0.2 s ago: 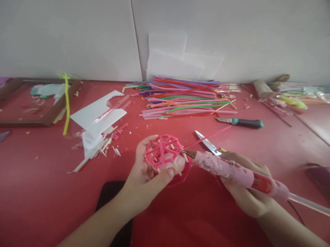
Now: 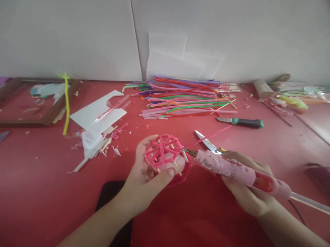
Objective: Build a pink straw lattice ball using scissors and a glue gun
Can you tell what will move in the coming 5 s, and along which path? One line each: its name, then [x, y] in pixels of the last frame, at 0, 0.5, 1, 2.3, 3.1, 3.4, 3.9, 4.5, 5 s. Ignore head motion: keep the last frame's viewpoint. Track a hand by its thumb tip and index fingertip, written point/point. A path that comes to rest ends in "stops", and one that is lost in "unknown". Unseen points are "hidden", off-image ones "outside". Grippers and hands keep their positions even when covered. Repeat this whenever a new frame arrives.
pink straw lattice frame: [166, 158] [166, 159] [167, 160] [157, 143] [172, 161] [170, 159] [169, 159] [164, 153] [167, 158]
pink hot glue gun: [241, 174] [241, 173] [234, 161] [276, 164] stops
long pink straw: [208, 137] [208, 137] [208, 137] [224, 155] [195, 168] [198, 169] [190, 174] [187, 170] [193, 176]
left hand: [173, 167]/[158, 140] [176, 165]/[158, 139] [176, 168]/[159, 140] [149, 140]/[155, 137] [184, 187]/[170, 146] [185, 194]/[165, 142] [173, 173]/[163, 142] [175, 165]/[159, 140] [184, 191]/[161, 144]
right hand: [227, 175]/[225, 175] [226, 172]/[218, 167] [226, 163]/[223, 156] [204, 135]/[200, 138] [206, 164]/[197, 165] [203, 164]/[200, 169] [193, 179]/[187, 179] [189, 172]/[188, 172] [201, 170]/[198, 175]

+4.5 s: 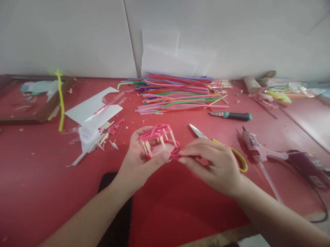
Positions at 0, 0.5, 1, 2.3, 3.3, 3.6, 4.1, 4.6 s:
pink straw lattice frame: [159, 143] [162, 147] [167, 154] [170, 163] [172, 171] [171, 170] [174, 162] [173, 161]
long pink straw: [179, 155] [184, 158] [183, 162] [188, 161] [191, 175] [191, 176] [191, 173] [187, 176]
left hand: [169, 152]/[154, 131] [177, 173]/[157, 136] [175, 171]/[165, 141] [165, 162]/[168, 143] [164, 182]/[170, 145] [163, 184]/[169, 142] [159, 174]/[167, 133] [174, 198]/[168, 139]
right hand: [182, 158]/[181, 158] [192, 155]/[189, 159] [190, 160]/[186, 163] [192, 161]/[193, 162] [192, 178]/[190, 171] [194, 171]/[189, 172] [197, 161]/[190, 170] [193, 164]/[189, 176]

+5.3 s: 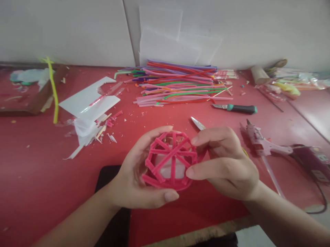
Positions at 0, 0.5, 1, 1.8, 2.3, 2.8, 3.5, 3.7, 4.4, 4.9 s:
pink straw lattice frame: [172, 159] [171, 158] [167, 156] [169, 154] [172, 161] [175, 167] [177, 174] [178, 177] [179, 181] [181, 191]
long pink straw: [188, 182] [187, 179] [190, 166] [193, 167] [195, 172] [199, 171] [203, 171] [204, 172] [206, 170] [208, 175]
left hand: [178, 205]/[171, 131] [177, 198]/[171, 127] [180, 192]/[170, 131] [179, 187]/[171, 130] [179, 199]/[176, 136] [181, 209]/[180, 139] [181, 219]/[183, 144] [179, 223]/[184, 146] [181, 226]/[187, 150] [179, 244]/[191, 158]
right hand: [200, 162]/[189, 178] [197, 160]/[186, 174] [191, 166]/[192, 157] [197, 164]/[196, 165] [194, 172]/[199, 166] [199, 169]/[207, 167] [202, 171]/[207, 165] [202, 173]/[208, 165] [204, 168]/[204, 163] [206, 176]/[205, 162]

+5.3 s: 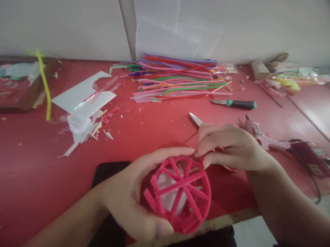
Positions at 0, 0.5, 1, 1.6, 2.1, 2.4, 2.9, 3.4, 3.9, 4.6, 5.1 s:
pink straw lattice frame: [180, 193] [181, 192] [181, 182] [183, 167] [184, 171] [186, 167] [177, 150] [172, 143] [173, 148] [167, 158] [169, 165]
long pink straw: [205, 173] [205, 170] [205, 160] [203, 146] [205, 148] [209, 146] [208, 147] [199, 143] [200, 142] [194, 153] [195, 159]
left hand: outside/[191, 153] [177, 246]/[195, 152] [181, 232]/[193, 143] [179, 206]/[180, 141] [179, 211]/[188, 143] [178, 201]/[174, 127] [157, 153]/[169, 125] [151, 136]/[164, 123] [153, 136]/[169, 126] [157, 135]/[167, 131] [161, 140]/[171, 138]
right hand: [200, 168]/[197, 161] [200, 167]/[194, 153] [201, 159]/[198, 148] [198, 143]/[198, 135] [203, 147]/[189, 123] [208, 146]/[203, 134] [207, 150]/[207, 141] [198, 144]/[198, 133] [199, 142]/[198, 134] [191, 154]/[192, 150] [193, 162]/[192, 149]

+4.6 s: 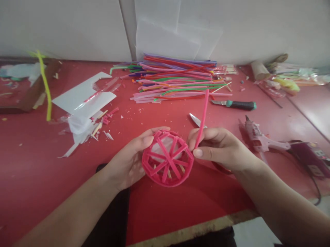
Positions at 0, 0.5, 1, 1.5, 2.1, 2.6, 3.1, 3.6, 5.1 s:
pink straw lattice frame: [168, 158] [169, 166] [170, 176] [169, 188] [169, 197] [172, 190] [177, 162] [173, 159] [172, 143]
long pink straw: [194, 154] [195, 160] [194, 165] [191, 172] [188, 175] [187, 166] [191, 144] [185, 141] [187, 131]
left hand: [157, 136]/[167, 132] [162, 141]/[172, 139] [168, 148]/[178, 145] [170, 161]/[181, 153] [175, 166]/[177, 163] [178, 156]/[176, 160] [171, 150]/[174, 137] [187, 194]/[176, 137] [181, 173]/[155, 120]
right hand: [191, 155]/[192, 151] [194, 163]/[192, 150] [193, 170]/[189, 151] [190, 177]/[188, 165] [187, 182]/[182, 170] [184, 170]/[182, 168] [188, 148]/[187, 144] [183, 145]/[182, 144] [187, 136]/[183, 133]

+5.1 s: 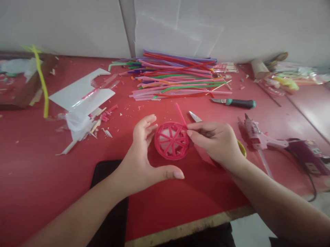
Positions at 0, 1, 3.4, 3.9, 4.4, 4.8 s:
pink straw lattice frame: [172, 141] [174, 124] [164, 121] [165, 121] [166, 121] [166, 124]
long pink straw: [187, 129] [193, 126] [179, 134] [183, 136] [187, 136] [184, 137]
left hand: [180, 170]/[154, 117] [158, 131]/[155, 136] unknown
right hand: [186, 133]/[183, 130] [189, 127]/[193, 127] [175, 144]/[174, 138] [181, 138]/[175, 138] [185, 136]/[178, 138] [185, 139]/[179, 139]

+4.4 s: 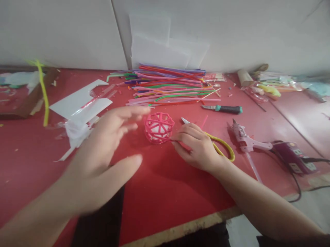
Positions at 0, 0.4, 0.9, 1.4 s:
pink straw lattice frame: [158, 128] [159, 130] [153, 142] [152, 146]
long pink straw: [178, 141] [175, 142] [173, 145] [173, 151]
left hand: [145, 143]/[145, 114] [157, 148]/[143, 112] [160, 167]/[159, 117] [158, 158]/[151, 121]
right hand: [176, 141]/[170, 143] [176, 144]/[171, 144] [167, 156]/[169, 149] [169, 152]/[170, 153]

